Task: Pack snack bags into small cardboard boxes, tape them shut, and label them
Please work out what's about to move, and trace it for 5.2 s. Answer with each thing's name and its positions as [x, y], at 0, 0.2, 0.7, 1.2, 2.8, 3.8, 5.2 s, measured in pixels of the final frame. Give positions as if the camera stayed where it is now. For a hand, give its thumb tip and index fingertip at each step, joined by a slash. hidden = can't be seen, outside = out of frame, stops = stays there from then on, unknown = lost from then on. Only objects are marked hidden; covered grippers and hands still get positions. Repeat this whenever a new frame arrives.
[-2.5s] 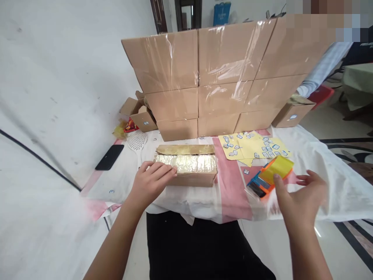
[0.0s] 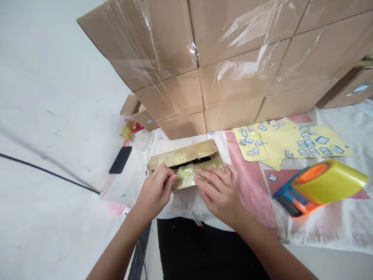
small taped cardboard box: [186, 165] [186, 164] [187, 164] [186, 164] [180, 183] [204, 163] hidden
crumpled scrap of clear tape: hidden hidden hidden hidden [176, 195] [75, 269] [128, 125]
left hand: [171, 174]/[173, 182] [172, 171]/[172, 178] [167, 172]/[168, 177] [184, 185]/[195, 179] [173, 208]/[172, 202] [108, 253]/[108, 234] [137, 130]/[133, 129]
right hand: [202, 184]/[195, 182] [202, 184]/[194, 182] [205, 186]/[197, 185] [204, 187]/[196, 186] [178, 192]/[184, 190] [198, 159]/[213, 160] unknown

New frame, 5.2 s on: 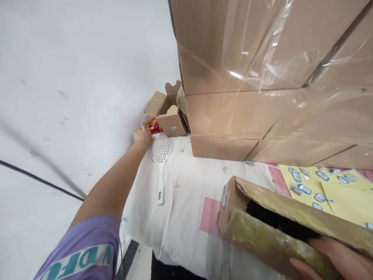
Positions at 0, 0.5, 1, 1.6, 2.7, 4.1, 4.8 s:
small taped cardboard box: hidden hidden [315, 248] outside hidden [342, 275] [301, 278]
left hand: [154, 133]/[150, 130] [149, 134]/[144, 131] [154, 134]/[152, 142] outside unknown

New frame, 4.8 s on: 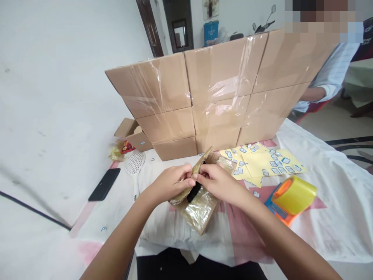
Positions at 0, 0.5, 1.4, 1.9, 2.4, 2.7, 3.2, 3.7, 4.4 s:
left hand: [197, 179]/[186, 181] [192, 169]/[182, 180] [110, 161]/[112, 162] [123, 156]/[122, 160] [148, 164]/[151, 160] [203, 193]/[206, 170] [194, 190]/[196, 180] [166, 183]/[174, 177] [223, 179]/[228, 171]
right hand: [194, 174]/[200, 184] [195, 170]/[199, 181] [206, 179]/[216, 191] unknown

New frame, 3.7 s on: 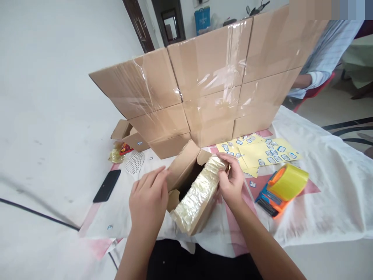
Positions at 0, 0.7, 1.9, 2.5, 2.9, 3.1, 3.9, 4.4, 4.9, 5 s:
small taped cardboard box: [192, 188] [192, 192] [202, 194] [196, 199] [197, 201] [195, 200] [195, 203] [192, 208] stops
left hand: [161, 180]/[169, 174] [215, 173]/[220, 164] [184, 213]/[192, 211] [178, 210]/[183, 229] [176, 213]/[180, 232] [177, 214]/[179, 237] [162, 226]/[169, 245] [172, 208]/[176, 231] [172, 216]/[178, 240] [176, 217]/[179, 240]
right hand: [221, 169]/[220, 158] [225, 169]/[224, 160] [219, 213]/[236, 219] [197, 227]/[216, 236] [181, 213]/[195, 222] [181, 214]/[194, 220] [182, 197]/[194, 202] [180, 209]/[191, 217] [179, 218]/[193, 222] [174, 219]/[193, 221]

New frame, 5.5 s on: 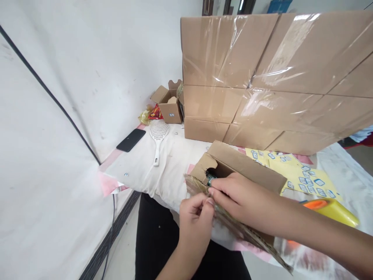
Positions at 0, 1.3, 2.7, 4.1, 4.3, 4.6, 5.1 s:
small taped cardboard box: [236, 198] [241, 214] [237, 211] [221, 201] [218, 201] [212, 196] [211, 193]
long strip of yellowish packing tape: hidden [222, 221] [216, 271] hidden outside [167, 241] [141, 242]
left hand: [209, 199]/[207, 221] [207, 230]/[211, 256] outside unknown
right hand: [210, 189]/[229, 203] [224, 196]/[237, 209] [211, 202]/[221, 215] [226, 180]/[238, 193] [222, 178]/[232, 188] [184, 216]/[163, 207] [176, 199]/[180, 202]

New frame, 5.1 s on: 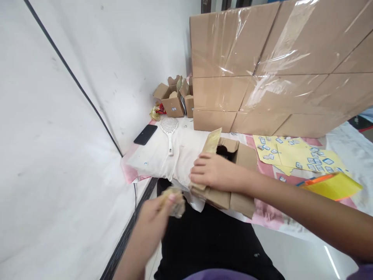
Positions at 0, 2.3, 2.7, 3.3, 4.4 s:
small taped cardboard box: [224, 173] [230, 160] stops
long strip of yellowish packing tape: [175, 202] [158, 112] stops
left hand: [170, 194]/[175, 206] [161, 112]/[159, 114] [174, 142]/[173, 152] [215, 176]/[217, 170] [234, 233]/[248, 245]

